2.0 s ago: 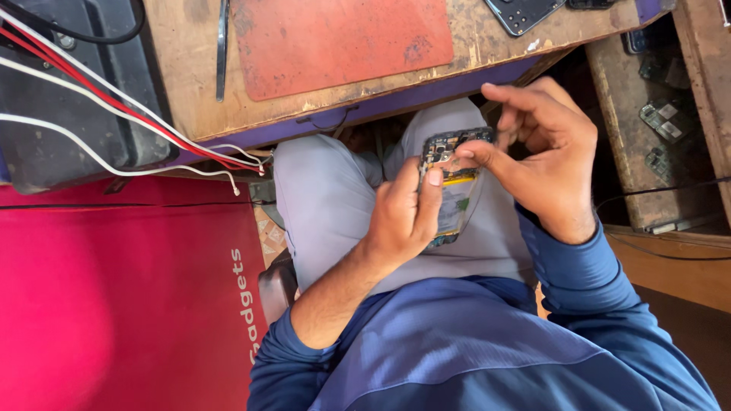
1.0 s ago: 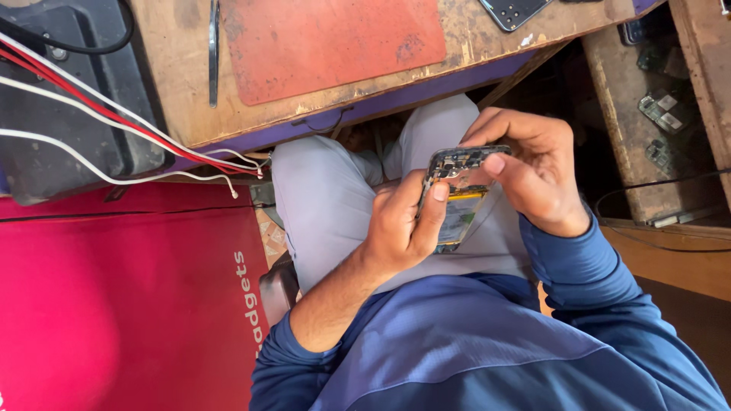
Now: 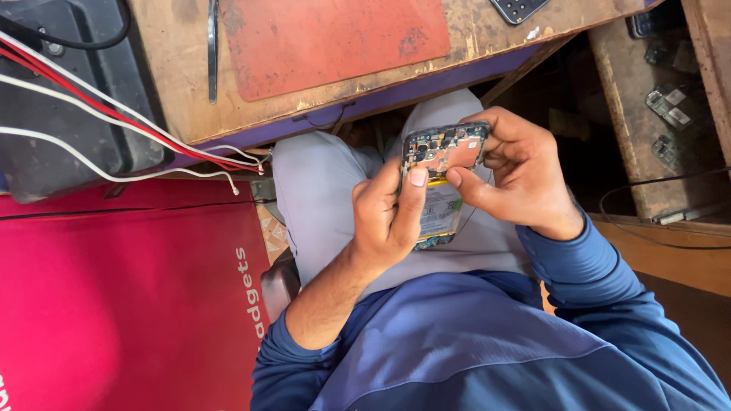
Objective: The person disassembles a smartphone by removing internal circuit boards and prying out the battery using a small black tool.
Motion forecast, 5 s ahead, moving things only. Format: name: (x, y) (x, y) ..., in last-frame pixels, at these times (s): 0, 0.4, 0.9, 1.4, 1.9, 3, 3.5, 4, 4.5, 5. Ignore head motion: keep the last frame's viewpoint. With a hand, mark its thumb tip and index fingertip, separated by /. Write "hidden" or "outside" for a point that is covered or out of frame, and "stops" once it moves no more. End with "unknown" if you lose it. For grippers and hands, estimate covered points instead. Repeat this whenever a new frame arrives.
opened smartphone with exposed battery: (441, 185) (440, 184) (444, 185) (444, 180) (370, 148) (362, 138) (366, 139) (379, 116) (373, 110) (392, 118)
left hand: (419, 171)/(428, 166) (420, 172)/(430, 158) (422, 171)/(436, 159) (428, 174)/(438, 170) (336, 125)/(356, 110) (384, 139)/(345, 108) (386, 138)/(340, 106) (428, 167)/(329, 74) (427, 166)/(354, 93) (437, 183)/(371, 90)
right hand: (452, 177)/(455, 138) (447, 175)/(456, 138) (442, 176)/(457, 135) (433, 181)/(456, 142) (491, 128)/(476, 82) (431, 177)/(429, 167) (433, 170)/(428, 164) (444, 162)/(438, 128) (454, 163)/(439, 141) (449, 156)/(449, 148)

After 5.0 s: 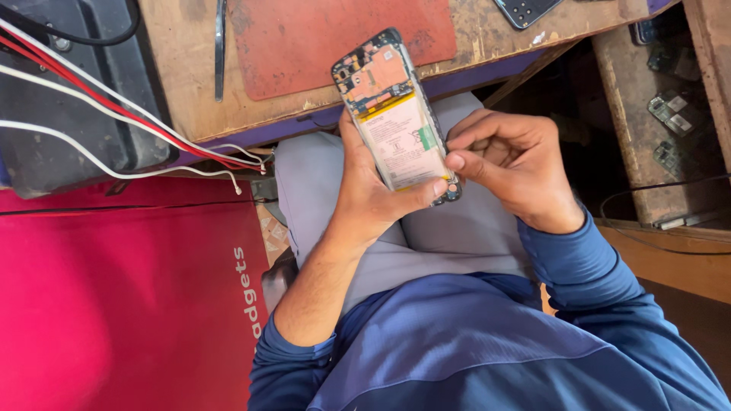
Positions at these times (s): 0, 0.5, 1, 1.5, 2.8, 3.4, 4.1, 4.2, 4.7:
opened smartphone with exposed battery: (396, 120) (393, 119) (390, 117) (395, 120) (418, 133) (434, 147) (455, 160) (459, 163) (464, 163)
left hand: (440, 185)/(375, 92) (437, 180)/(375, 95) (440, 177)/(373, 91) (440, 180)/(373, 94) (453, 195)/(403, 99) (459, 212)/(421, 107) (471, 227)/(429, 120) (471, 226)/(428, 123) (481, 231)/(438, 136)
right hand: (453, 158)/(453, 150) (453, 168)/(439, 149) (454, 161)/(445, 124) (456, 163)/(457, 131) (459, 149)/(473, 112) (464, 158)/(522, 54) (495, 135)/(495, 124) (502, 137)/(501, 135) (514, 139)/(544, 96)

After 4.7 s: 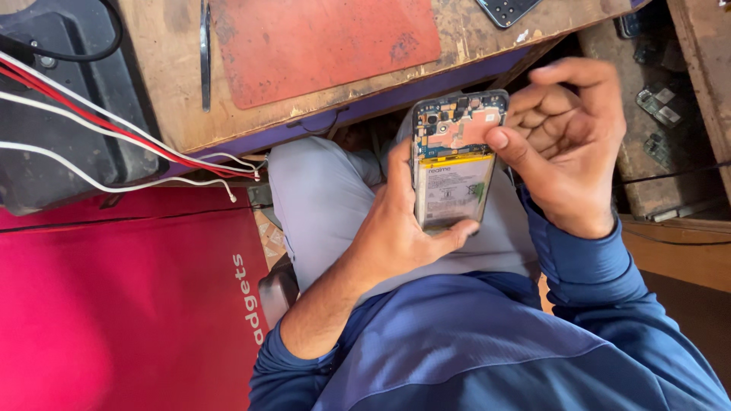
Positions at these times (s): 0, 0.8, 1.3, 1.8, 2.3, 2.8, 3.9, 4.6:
opened smartphone with exposed battery: (455, 163) (435, 202) (435, 206) (428, 198) (425, 190) (428, 189) (440, 194) (440, 196)
left hand: (475, 230)/(428, 137) (429, 190)/(417, 186) (429, 203)/(416, 191) (418, 192)/(412, 179) (417, 184)/(407, 174) (431, 193)/(414, 183) (443, 200)/(421, 190) (445, 203)/(421, 192)
right hand: (503, 138)/(530, 94) (476, 175)/(494, 142) (477, 180)/(477, 157) (467, 171)/(479, 152) (472, 158)/(479, 138) (471, 161)/(474, 156) (478, 169)/(485, 167) (474, 171)/(479, 167)

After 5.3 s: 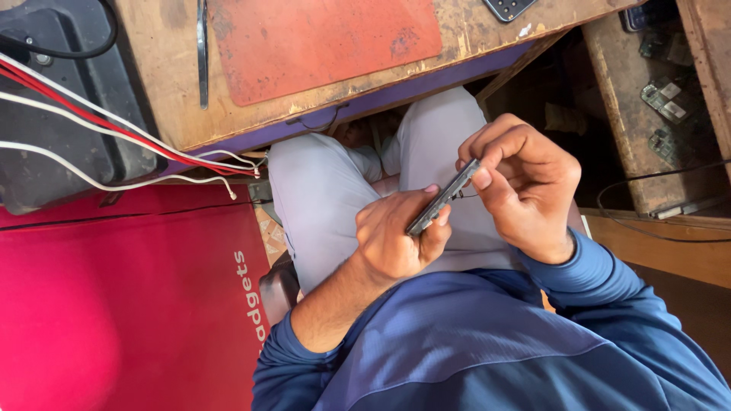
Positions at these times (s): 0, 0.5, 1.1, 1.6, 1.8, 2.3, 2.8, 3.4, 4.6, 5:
opened smartphone with exposed battery: (443, 198) (444, 199) (451, 209) (435, 198) (438, 198) (436, 200) (434, 208) (425, 200) stops
left hand: (447, 205)/(424, 194) (449, 205)/(425, 193) (454, 215)/(431, 197) (432, 194)/(416, 187) (429, 198)/(427, 190) (429, 193)/(419, 180) (425, 199)/(413, 189) (412, 180)/(401, 178) (420, 193)/(399, 185) (420, 194)/(403, 181)
right hand: (476, 166)/(484, 172) (476, 166)/(483, 170) (471, 174)/(462, 162) (469, 167)/(461, 162) (464, 165)/(456, 160) (443, 189)/(436, 166) (437, 200)/(427, 177) (434, 186)/(436, 183) (428, 208)/(437, 198) (444, 200)/(442, 192)

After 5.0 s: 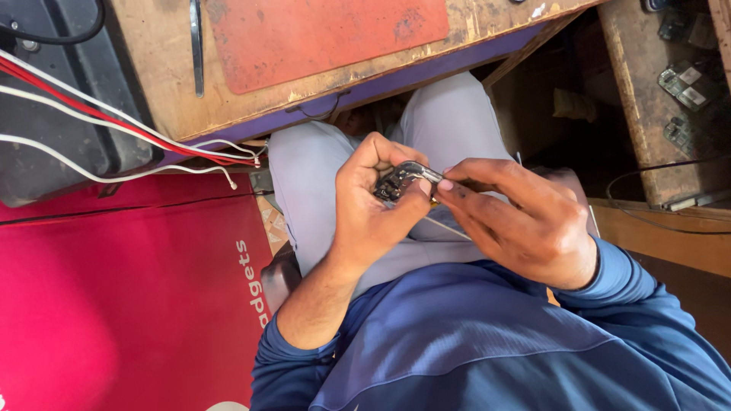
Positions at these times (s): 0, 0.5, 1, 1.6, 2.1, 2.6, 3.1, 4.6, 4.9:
opened smartphone with exposed battery: (433, 194) (433, 197) (433, 197) (426, 191) (419, 170) (400, 179) (324, 155) (426, 189) (426, 188)
left hand: (424, 185)/(406, 172) (426, 187)/(405, 174) (424, 180)/(415, 171) (400, 152)/(399, 130) (389, 139)/(381, 115) (400, 141)/(379, 125) (296, 109)/(287, 107) (423, 165)/(405, 146) (423, 164)/(405, 145)
right hand: (448, 192)/(447, 184) (445, 196)/(446, 184) (447, 192)/(452, 182) (450, 181)/(444, 158) (445, 153)/(448, 142) (441, 178)/(418, 149) (444, 200)/(411, 178) (442, 181)/(446, 156) (438, 176)/(442, 156)

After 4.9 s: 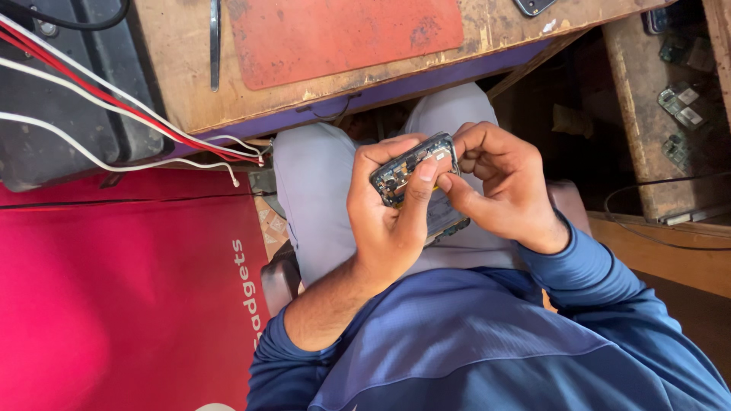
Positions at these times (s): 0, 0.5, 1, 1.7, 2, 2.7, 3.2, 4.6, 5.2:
opened smartphone with exposed battery: (432, 192) (424, 198) (428, 191) (419, 148) (426, 158) (407, 194) (414, 181) (419, 179) (419, 178)
left hand: (430, 168)/(413, 149) (417, 169)/(402, 150) (409, 169)/(405, 139) (377, 133)/(380, 105) (351, 158)/(397, 84) (376, 198)/(362, 149) (414, 169)/(381, 136) (435, 169)/(397, 139) (435, 167)/(397, 139)
right hand: (443, 181)/(448, 162) (458, 192)/(445, 162) (444, 176)/(448, 154) (445, 166)/(430, 145) (453, 157)/(427, 145) (423, 179)/(408, 174) (447, 191)/(445, 190) (454, 187)/(455, 188) (453, 188)/(455, 188)

